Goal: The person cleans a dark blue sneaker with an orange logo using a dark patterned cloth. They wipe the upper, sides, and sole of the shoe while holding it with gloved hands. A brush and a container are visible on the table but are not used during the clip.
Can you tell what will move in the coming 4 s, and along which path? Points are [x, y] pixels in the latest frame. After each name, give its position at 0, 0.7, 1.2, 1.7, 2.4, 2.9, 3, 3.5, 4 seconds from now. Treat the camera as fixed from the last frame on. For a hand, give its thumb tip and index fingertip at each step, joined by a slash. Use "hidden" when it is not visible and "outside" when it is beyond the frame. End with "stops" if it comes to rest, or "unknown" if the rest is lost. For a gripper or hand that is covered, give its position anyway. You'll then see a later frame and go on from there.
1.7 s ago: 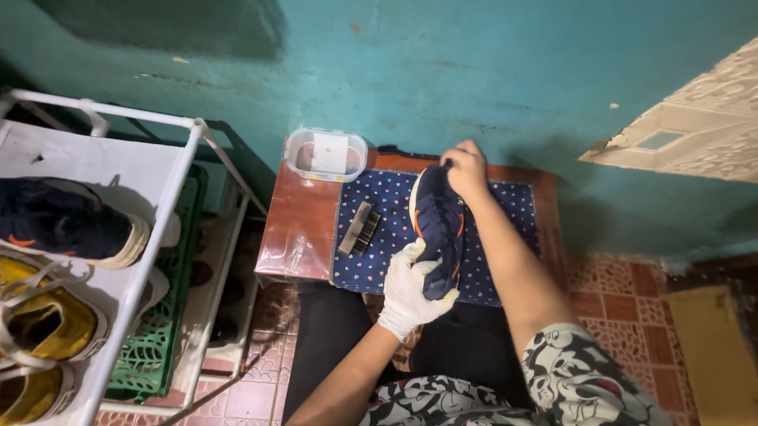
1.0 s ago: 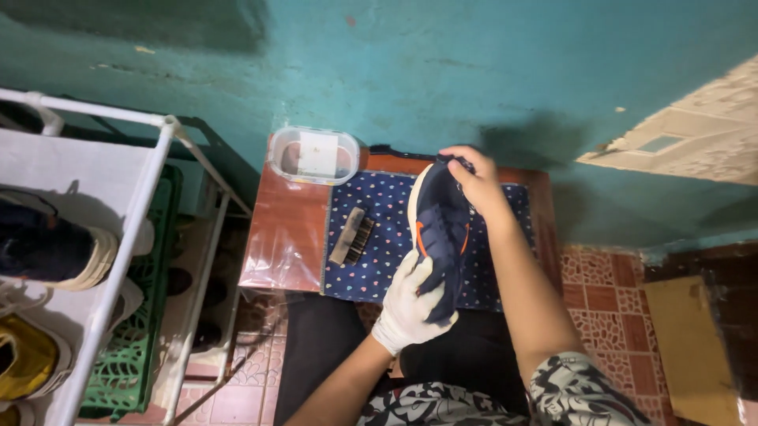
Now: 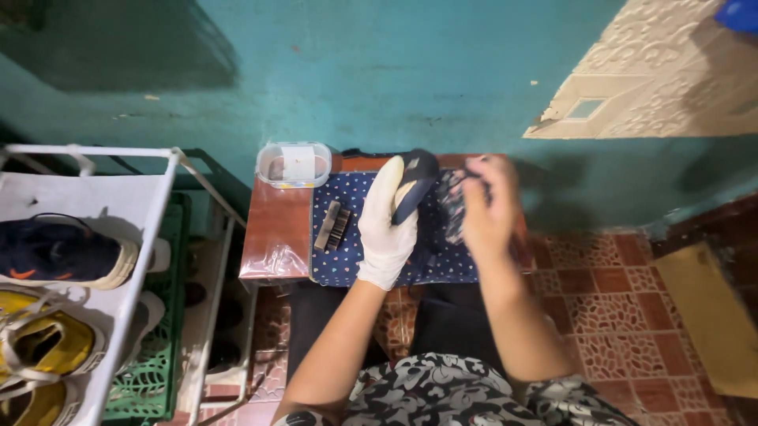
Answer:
dark patterned cloth: [454, 207] [452, 209] [431, 247] [425, 234] [433, 203] [431, 228] [428, 234] [429, 231] [435, 251]
left hand: [408, 188]/[390, 162] [422, 199]/[402, 164] [423, 189]/[397, 159] [415, 180]/[385, 153] [419, 183]/[391, 154] [412, 182]/[389, 154] [412, 185]/[390, 153] [411, 187]/[390, 155] [419, 191]/[398, 156]
right hand: [472, 174]/[476, 162] [430, 208]/[426, 201] [435, 194]/[435, 187] [427, 182]/[430, 173] [431, 186]/[432, 179] [433, 182]/[437, 177] [428, 191]/[432, 185] [434, 174]/[433, 167] [427, 190]/[423, 187]

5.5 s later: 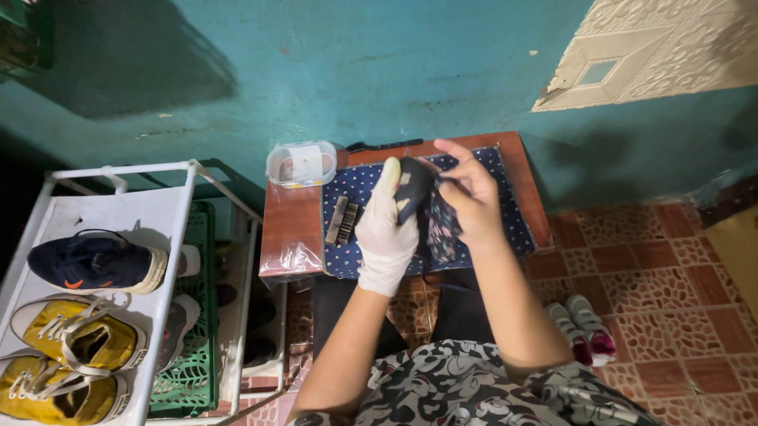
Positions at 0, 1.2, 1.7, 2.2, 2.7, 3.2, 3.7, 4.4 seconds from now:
dark blue sneaker with orange logo: [412, 193] [419, 202] [421, 194] [421, 195] [428, 203] [422, 196] [430, 198] [418, 202]
dark patterned cloth: [442, 222] [450, 222] hidden hidden hidden hidden [476, 208] [430, 258]
left hand: [405, 187]/[389, 160] [411, 195]/[397, 169] [420, 197]/[407, 172] [429, 205]/[410, 177] [426, 199]/[411, 176] [434, 199]/[410, 169] [424, 183]/[411, 156] [417, 199]/[405, 172]
right hand: [434, 184]/[438, 182] [457, 173]/[458, 172] [414, 206]/[421, 210] [418, 210]/[426, 210] [440, 206]/[443, 213] [437, 189]/[434, 197] [523, 150]/[516, 150] [428, 203]/[427, 206]

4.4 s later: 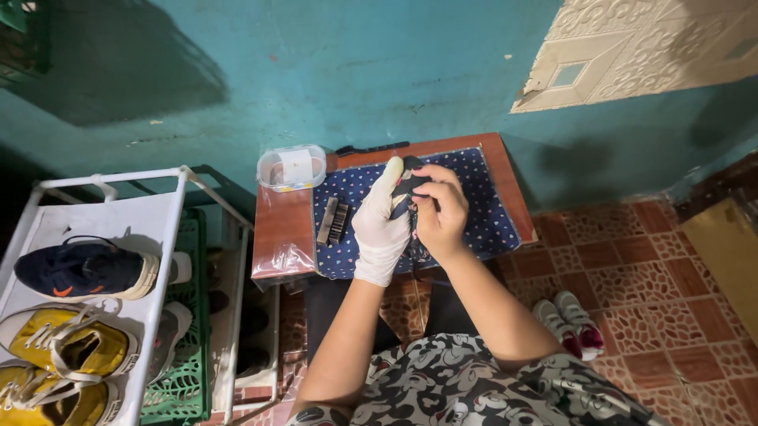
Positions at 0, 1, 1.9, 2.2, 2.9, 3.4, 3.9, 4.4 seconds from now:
dark blue sneaker with orange logo: [405, 189] [398, 193] [395, 181] [389, 186] [412, 204] [404, 211] [417, 211] [410, 220]
dark patterned cloth: [418, 240] [411, 240] [425, 201] [414, 227] [457, 202] [421, 223] [435, 222] [455, 225]
left hand: [404, 187]/[392, 161] [403, 193]/[387, 167] [388, 168]/[372, 142] [393, 178]/[377, 149] [408, 198]/[398, 171] [425, 204]/[415, 184] [428, 204]/[426, 187] [420, 216]/[411, 201]
right hand: [414, 188]/[414, 192] [405, 192]/[401, 198] [433, 147]/[436, 150] [394, 169]/[391, 175] [480, 145]/[474, 148] [416, 161]/[413, 167] [453, 153]/[453, 153] [467, 190]/[468, 187]

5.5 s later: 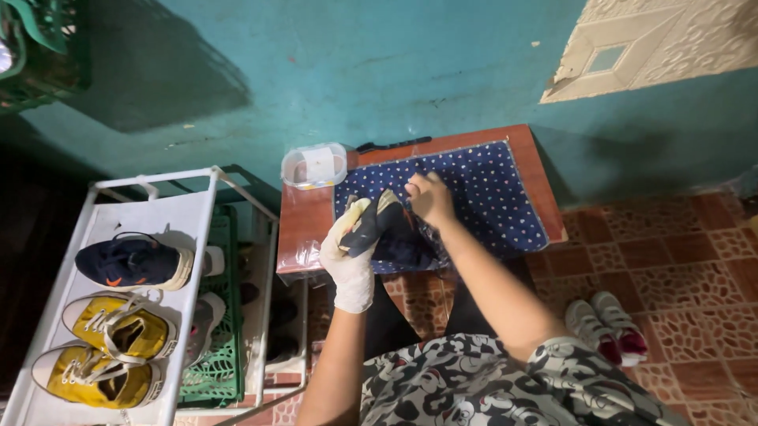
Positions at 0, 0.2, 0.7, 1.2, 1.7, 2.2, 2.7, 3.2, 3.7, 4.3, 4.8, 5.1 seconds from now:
dark blue sneaker with orange logo: [386, 231] [380, 231] [367, 240] [368, 251] [361, 250] [368, 243] [436, 194] [440, 193] [428, 195] [418, 184] [432, 199] [433, 198]
dark patterned cloth: [431, 239] [426, 224] [418, 247] [422, 247] [437, 239] [437, 253] [504, 231] [508, 230] [507, 234] [502, 240] [500, 236] [482, 212]
left hand: [379, 225]/[352, 205] [378, 230]/[349, 206] [362, 241]/[331, 220] [363, 242]/[339, 228] [345, 242]/[321, 231] [353, 237]/[328, 221] [427, 153]/[415, 138] [433, 156]/[414, 129] [419, 204]/[410, 176] [445, 231]/[429, 190] [488, 322]/[510, 280] [448, 255]/[405, 189]
right hand: [405, 180]/[411, 185] [417, 161]/[416, 164] [401, 186]/[404, 186] [389, 187]/[386, 191] [424, 185]/[421, 186] [416, 203]/[419, 202] [496, 175]/[498, 180] [492, 180]/[497, 184] [481, 193]/[494, 181] [479, 199]/[495, 186] [489, 193]/[489, 182] [474, 174]/[468, 163]

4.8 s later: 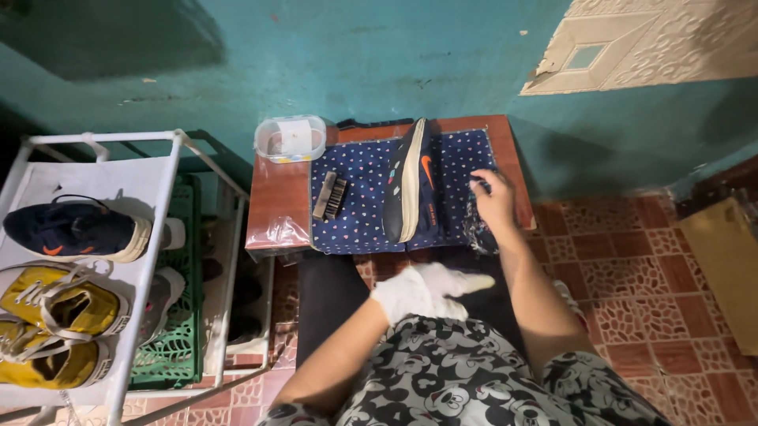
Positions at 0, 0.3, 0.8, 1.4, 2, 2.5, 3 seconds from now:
dark patterned cloth: [478, 225] [465, 199] [438, 188] [444, 170] [475, 197] [463, 186] [476, 217]
left hand: [466, 309]/[490, 268] [431, 241]/[391, 170] [426, 232]/[389, 169] [421, 228]/[385, 169] [427, 230]/[393, 170] stops
right hand: [470, 182]/[472, 170] [460, 159]/[455, 148] [421, 138]/[417, 131] [425, 114]/[424, 111] [432, 204]/[417, 198] [433, 146]/[427, 143] [437, 227]/[418, 224]

